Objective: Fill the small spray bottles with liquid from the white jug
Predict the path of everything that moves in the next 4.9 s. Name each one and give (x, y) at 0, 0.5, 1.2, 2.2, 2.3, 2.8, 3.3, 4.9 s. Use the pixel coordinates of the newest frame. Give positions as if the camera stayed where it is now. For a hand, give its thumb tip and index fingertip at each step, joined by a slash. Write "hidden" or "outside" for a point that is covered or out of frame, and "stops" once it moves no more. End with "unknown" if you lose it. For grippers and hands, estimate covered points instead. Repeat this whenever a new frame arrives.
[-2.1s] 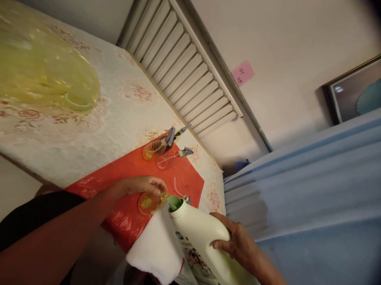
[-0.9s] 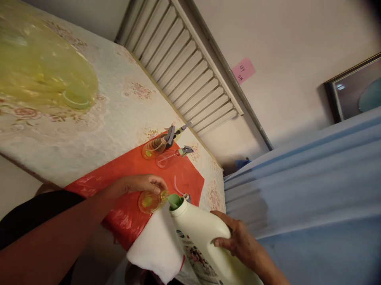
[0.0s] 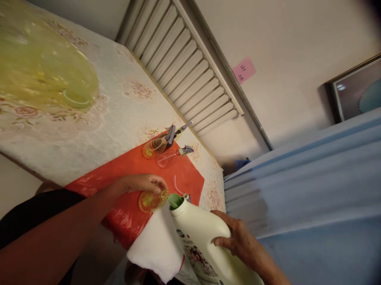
white detergent jug with green spout: (205, 243) (206, 243) (206, 243) (206, 243) (206, 243) (206, 244) (205, 245) (203, 216)
right hand: (211, 241)/(208, 219) (211, 241)/(208, 217) (211, 242)/(208, 218) (211, 242)/(207, 218) (211, 242)/(208, 220) (211, 242)/(208, 220) (210, 242)/(207, 218) (218, 217)/(220, 214)

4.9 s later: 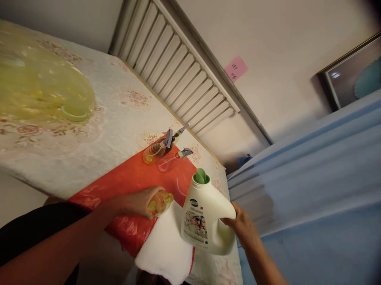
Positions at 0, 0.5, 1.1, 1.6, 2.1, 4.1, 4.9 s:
white detergent jug with green spout: (207, 217) (204, 191) (163, 167) (152, 167) stops
small yellow translucent bottle: hidden (158, 204) (159, 220) (160, 217) (162, 210) hidden hidden
grey trigger spray head with tube: hidden hidden hidden hidden (191, 205) (215, 193) (178, 200)
right hand: (222, 216)/(223, 212) (218, 197)/(220, 188) (180, 175)/(182, 167) (172, 178)/(177, 166) (194, 199)/(196, 195) (217, 194)/(212, 183) (181, 205)/(174, 194)

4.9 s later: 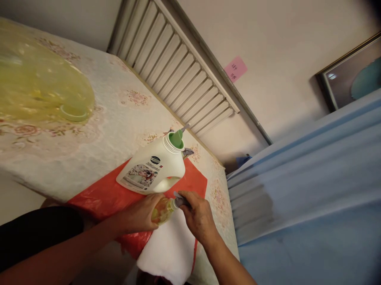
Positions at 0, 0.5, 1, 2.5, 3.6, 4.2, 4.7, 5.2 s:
grey trigger spray head with tube: (180, 201) (179, 203) (179, 203) (183, 208) (172, 206) (175, 197) (177, 199) (177, 195)
right hand: (183, 206)/(177, 195) (180, 209)/(175, 198) (180, 209)/(175, 197) (191, 203)/(183, 194) (177, 206)/(177, 205) (174, 204)/(177, 202) (175, 207)/(178, 199) (180, 203)/(178, 204)

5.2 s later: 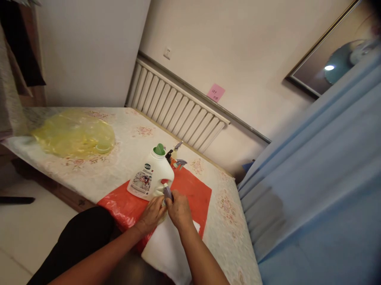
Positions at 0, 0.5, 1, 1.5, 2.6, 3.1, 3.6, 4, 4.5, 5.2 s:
grey trigger spray head with tube: (167, 192) (168, 194) (167, 199) (166, 195) (166, 203) (168, 192) (168, 198) (166, 197) (171, 201) (171, 201)
right hand: (170, 199)/(168, 199) (174, 202)/(172, 189) (168, 199)/(165, 201) (164, 196)/(167, 197) (171, 200)/(170, 199) (167, 198)/(171, 201) (170, 197)/(164, 193) (165, 197)/(170, 199) (179, 192)/(175, 189) (167, 204)/(164, 202)

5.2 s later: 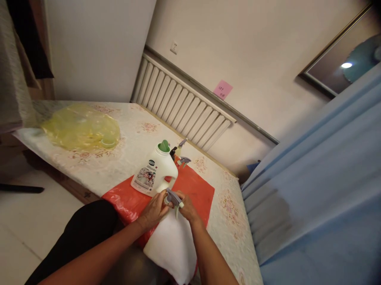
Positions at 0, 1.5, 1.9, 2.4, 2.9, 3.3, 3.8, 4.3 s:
small yellow translucent bottle: (163, 208) (164, 208) (165, 207) (187, 202) (197, 197) stops
grey trigger spray head with tube: (174, 199) (171, 199) (170, 198) (192, 191) (206, 190) stops
left hand: (168, 204)/(169, 190) (169, 210)/(169, 195) (170, 209)/(166, 197) (189, 205)/(185, 190) (198, 201)/(196, 190) (187, 200)/(188, 196) (168, 209)/(174, 207) (167, 210)/(173, 208)
right hand: (170, 201)/(167, 199) (187, 223)/(187, 214) (188, 226)/(185, 221) (190, 226)/(186, 225) stops

